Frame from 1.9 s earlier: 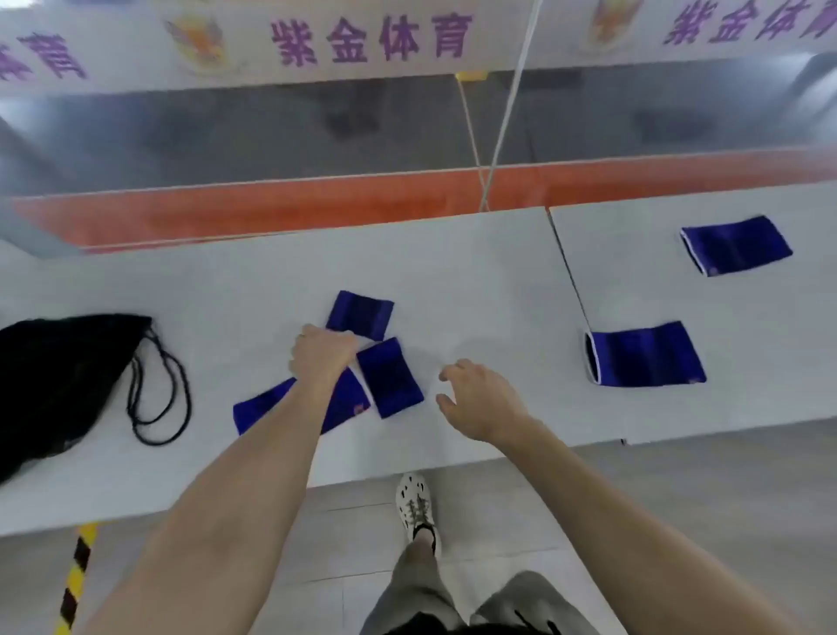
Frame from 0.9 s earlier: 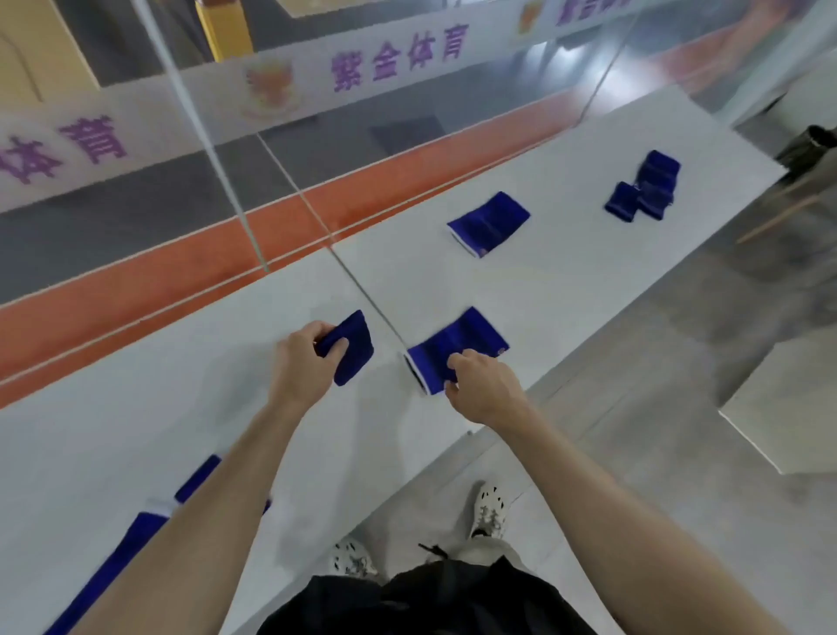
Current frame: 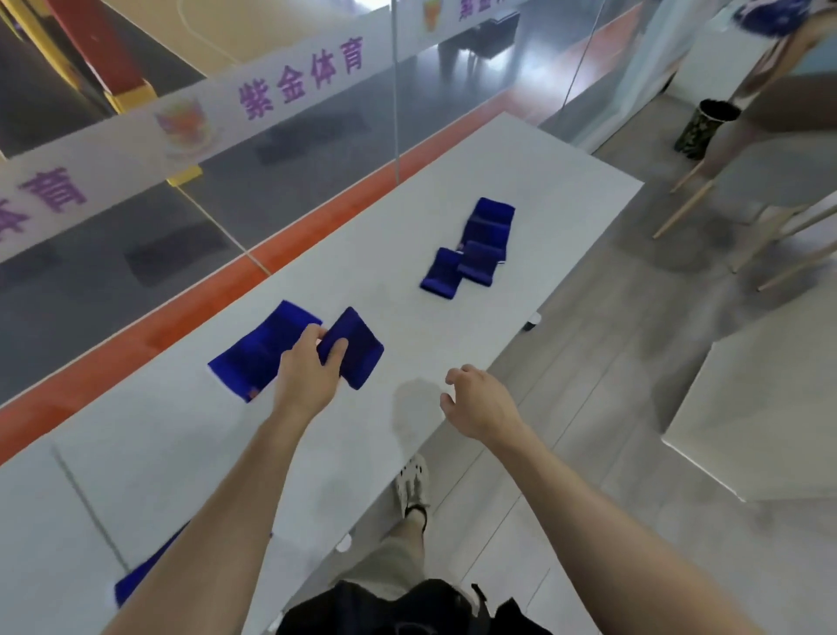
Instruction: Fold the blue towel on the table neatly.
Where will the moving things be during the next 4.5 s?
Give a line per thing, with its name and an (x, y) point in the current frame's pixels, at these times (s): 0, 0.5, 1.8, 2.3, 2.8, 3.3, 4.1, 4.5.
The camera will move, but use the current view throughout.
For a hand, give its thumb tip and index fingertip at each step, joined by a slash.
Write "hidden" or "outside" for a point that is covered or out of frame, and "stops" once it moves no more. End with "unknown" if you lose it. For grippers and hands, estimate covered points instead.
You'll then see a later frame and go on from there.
small blue wristband: (352, 347) (408, 277) (433, 258) (434, 259) (431, 255) (430, 258) (437, 256) (430, 262)
small blue wristband: (477, 263) (477, 263) (462, 241) (450, 212) (448, 255) (441, 261) (434, 263) (427, 270)
left hand: (340, 341)/(332, 342) (399, 285)/(396, 275) (412, 251)/(417, 254) (414, 254)/(418, 256) (413, 247)/(418, 246) (412, 250)/(415, 250) (421, 245)/(421, 249) (415, 254)/(411, 257)
right hand: (447, 390)/(453, 385) (486, 281)/(496, 274) (470, 221)/(459, 220) (456, 216)/(452, 209) (449, 243)/(450, 223) (441, 243)/(443, 251) (445, 240)/(445, 245) (438, 248)/(439, 252)

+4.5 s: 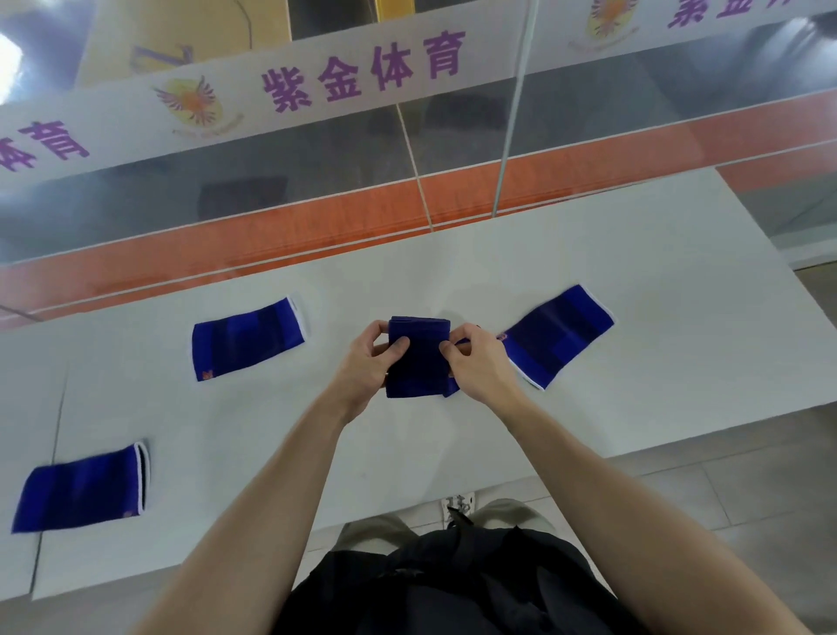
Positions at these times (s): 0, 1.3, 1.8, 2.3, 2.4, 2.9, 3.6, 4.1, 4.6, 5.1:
small blue wristband: (417, 356) outside outside outside outside outside outside stops
small blue wristband: hidden outside outside outside outside outside outside outside outside (45, 553)
small blue wristband: (420, 357) outside outside outside outside outside outside stops
left hand: (405, 338)/(406, 335) outside outside outside outside outside outside outside outside (92, 516)/(86, 504)
right hand: (446, 340)/(447, 345) outside outside outside outside outside outside outside outside/(18, 610) (142, 627)/(171, 609)

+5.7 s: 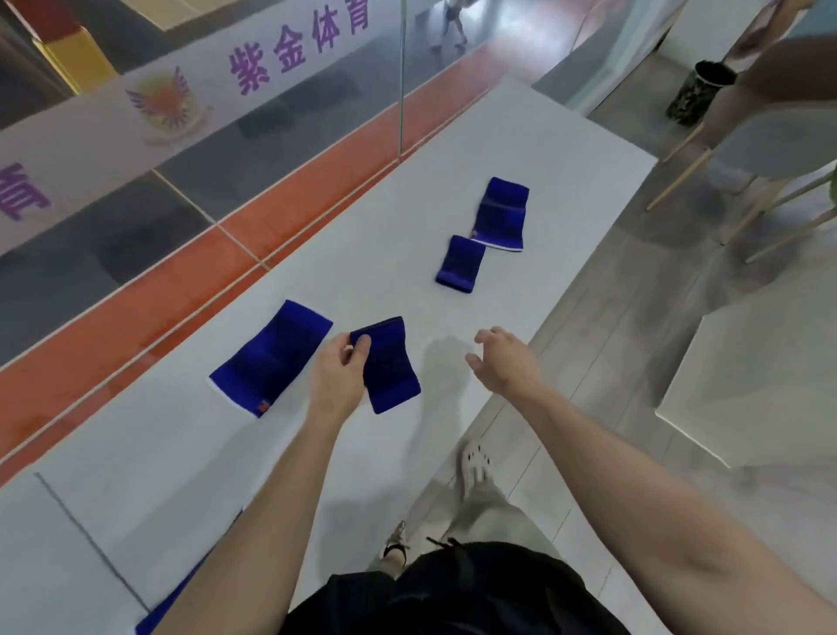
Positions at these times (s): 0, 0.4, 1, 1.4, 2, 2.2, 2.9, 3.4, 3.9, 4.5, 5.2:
small blue wristband: (386, 364) (393, 292) (341, 318) (291, 396) (205, 519) (201, 526) (210, 539) (232, 502) (221, 507) (149, 631) outside
small blue wristband: (460, 263) (460, 263) (426, 287) (337, 390) (221, 499) (216, 508) (221, 522) (240, 490) (228, 495) (163, 609) outside
left hand: (366, 333)/(364, 354) (356, 291)/(367, 298) (298, 332)/(302, 330) (251, 391)/(262, 396) (180, 497)/(195, 473) (175, 500)/(190, 476) (205, 509)/(192, 482) (222, 492)/(222, 475) (228, 516)/(219, 511) outside/(111, 631) outside
right hand: (471, 353)/(482, 344) (459, 265)/(464, 245) (420, 275)/(417, 274) (330, 366)/(313, 376) (209, 467)/(209, 454) (207, 477)/(207, 462) (199, 489)/(198, 448) (229, 444)/(243, 419) (238, 458)/(237, 426) (174, 535)/(175, 525) outside

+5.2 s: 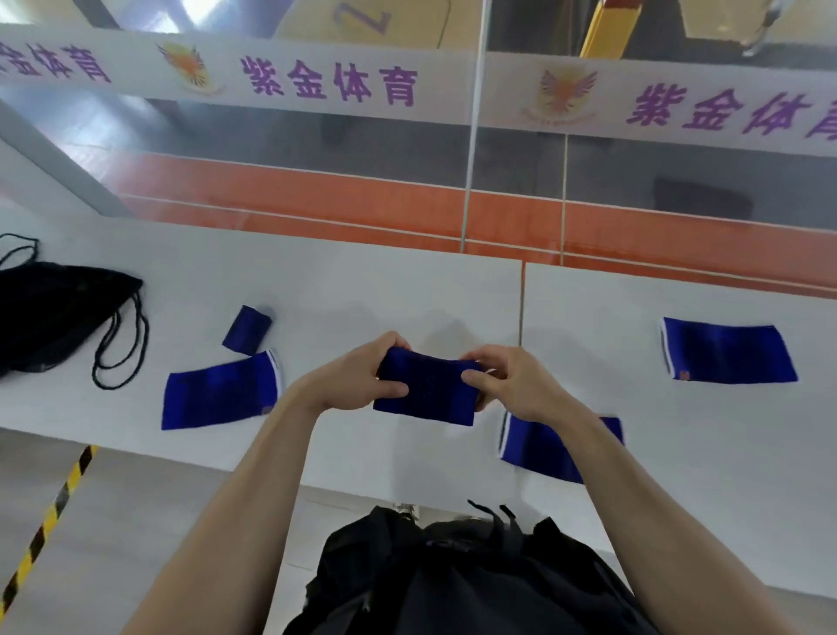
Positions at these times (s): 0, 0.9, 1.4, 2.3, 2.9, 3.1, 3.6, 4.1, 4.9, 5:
small blue wristband: (426, 386) (404, 342) (384, 329) (358, 343) (320, 344) (304, 340) (290, 332) stops
small blue wristband: (426, 386) (404, 342) (384, 329) (358, 343) (320, 344) (304, 340) (290, 332) stops
blue fabric sleeve with white trim: (221, 391) (221, 391) (221, 391) (221, 391) (221, 391) (221, 391) (221, 391) (226, 394) (338, 458) (344, 467)
left hand: (403, 386)/(408, 363) (406, 370)/(400, 342) (378, 338)/(374, 323) (344, 335)/(340, 330) (307, 340)/(294, 341) (302, 342)/(289, 341) (285, 375)/(302, 338) (263, 414)/(256, 398) (340, 503)/(356, 469) (351, 493)/(361, 481)
right hand: (468, 373)/(460, 365) (427, 338)/(437, 346) (411, 314)/(426, 324) (370, 319)/(372, 327) (344, 351)/(366, 344) (364, 376)/(373, 364) (362, 394)/(371, 380) (359, 405)/(367, 391) (407, 514)/(404, 468) (416, 512)/(411, 477)

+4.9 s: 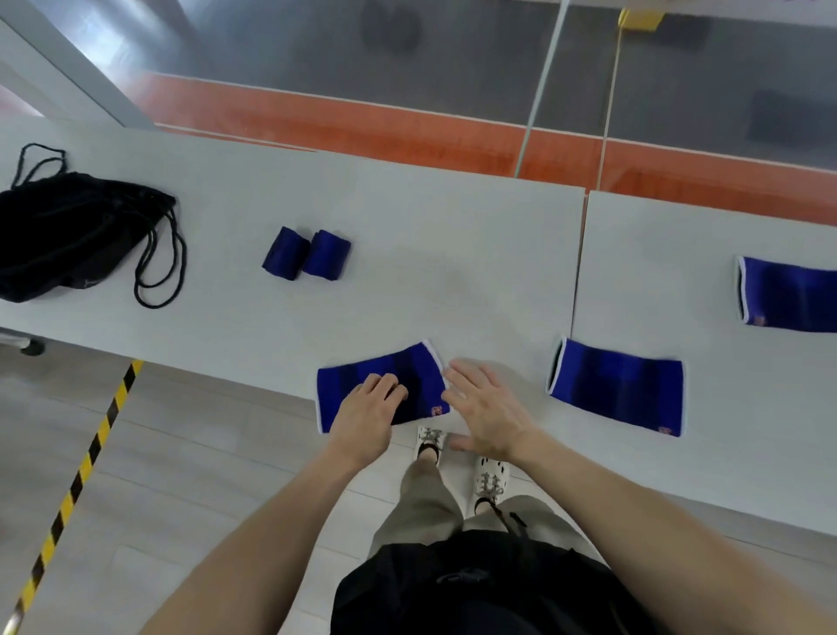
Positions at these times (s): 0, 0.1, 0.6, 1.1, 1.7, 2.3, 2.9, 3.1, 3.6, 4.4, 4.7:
blue fabric sleeve with white trim: (381, 386) (387, 395) (535, 389) (638, 328) (608, 377) (618, 385) (616, 390) (611, 385) (599, 411) (604, 383) (597, 379)
blue fabric sleeve with white trim: (617, 386) (617, 386) (617, 386) (617, 386) (617, 386) (617, 386) (619, 392) (617, 388) (605, 413) (609, 386) (602, 381)
left hand: (384, 428)/(399, 398) (396, 419)/(405, 409) (482, 389)/(476, 391) (560, 335)/(564, 325) (547, 354)/(538, 364) (554, 369)/(546, 369) (548, 388)/(547, 374) (547, 391)/(554, 362) (570, 412)/(590, 395) (595, 388)/(606, 371) (579, 403)/(566, 339)
right hand: (451, 442)/(448, 399) (460, 440)/(455, 408) (593, 364)/(593, 360) (723, 370)/(718, 359) (661, 417)/(671, 435) (680, 435)/(680, 436) (656, 430)/(680, 421) (658, 427)/(666, 416) (664, 423)/(667, 411) (610, 399)/(620, 385) (613, 393)/(613, 369)

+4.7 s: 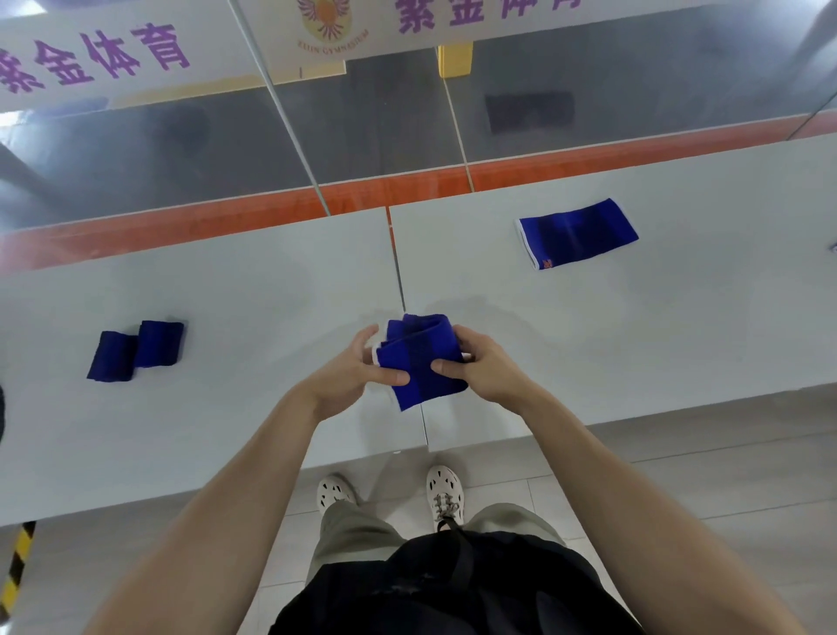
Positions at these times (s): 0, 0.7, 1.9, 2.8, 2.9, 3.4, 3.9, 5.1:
small blue wristband: (114, 356) (114, 356) (114, 356) (113, 348) (105, 347) stops
small blue wristband: (114, 356) (114, 356) (114, 356) (113, 348) (105, 347) (101, 344) hidden hidden
blue fabric sleeve with white trim: (422, 359) (342, 386) (220, 339) (220, 334) (218, 335) (215, 339) (215, 339) hidden
blue fabric sleeve with white trim: (422, 359) (338, 385) (215, 338) (217, 334) (215, 335) (215, 339) (215, 339) hidden
blue fabric sleeve with white trim: (577, 234) (577, 234) (577, 234) (577, 234) (577, 234) (577, 234) (577, 234) (595, 218)
left hand: (407, 386)/(393, 335) (289, 416)/(322, 390) (205, 377)/(230, 338) (139, 403)/(129, 360) (129, 394)/(118, 357) (286, 361)/(291, 339) (491, 352)/(488, 329) (590, 215)/(577, 212)
right hand: (437, 365)/(431, 345) (393, 389)/(371, 391) (288, 378)/(290, 361) (201, 380)/(196, 345) (198, 379)/(196, 344) (372, 365)/(382, 345) (603, 387)/(609, 363) (724, 262)/(715, 251)

